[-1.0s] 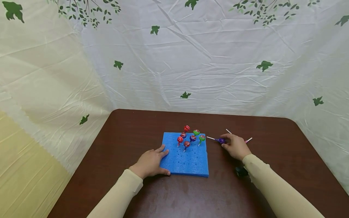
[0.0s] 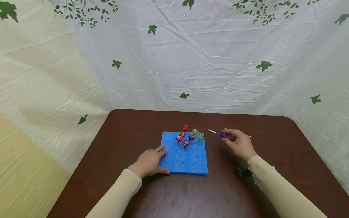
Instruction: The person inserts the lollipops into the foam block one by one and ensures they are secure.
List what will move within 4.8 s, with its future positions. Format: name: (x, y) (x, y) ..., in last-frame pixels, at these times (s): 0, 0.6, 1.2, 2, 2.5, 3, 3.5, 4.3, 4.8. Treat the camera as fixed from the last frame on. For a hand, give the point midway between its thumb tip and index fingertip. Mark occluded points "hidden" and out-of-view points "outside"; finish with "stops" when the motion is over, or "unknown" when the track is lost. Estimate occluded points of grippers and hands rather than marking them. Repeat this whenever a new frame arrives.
purple lollipop: (220, 134) (221, 131) (218, 131) (208, 145) (203, 148) (199, 149) stops
right hand: (227, 135) (228, 131) (226, 129) (215, 143) (210, 145) (207, 147) (204, 148) stops

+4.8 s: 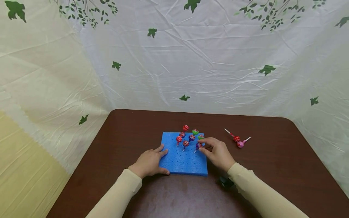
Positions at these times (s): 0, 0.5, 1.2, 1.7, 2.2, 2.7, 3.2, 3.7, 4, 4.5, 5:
pink lollipop: (243, 143) (243, 143) (242, 143) (242, 143) (240, 143) (240, 146) (238, 140) (234, 134) (231, 131) (227, 130) (221, 130)
right hand: (204, 145) (206, 145) (230, 139) (241, 141) (242, 144) (242, 147) (240, 139) (235, 134) (234, 131) (231, 129) (226, 129)

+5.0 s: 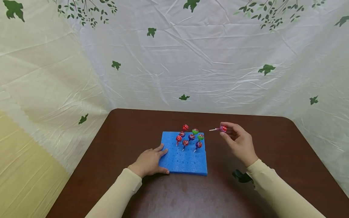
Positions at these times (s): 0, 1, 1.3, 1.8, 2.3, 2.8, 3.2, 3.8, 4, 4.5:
pink lollipop: (221, 129) (187, 149) stops
right hand: (225, 128) (193, 147) (191, 148) (190, 148) (190, 148) (190, 150) (190, 150) (190, 150) (191, 151) (195, 150)

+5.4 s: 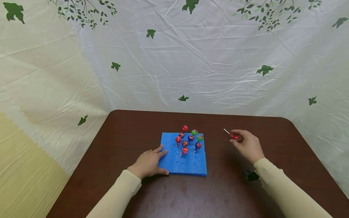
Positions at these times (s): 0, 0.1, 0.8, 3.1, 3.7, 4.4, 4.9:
red lollipop: (233, 137) (233, 137) (233, 137) (225, 134) (223, 139) (209, 148) (205, 148)
right hand: (235, 136) (237, 136) (240, 137) (231, 134) (228, 138) (214, 146) (211, 146)

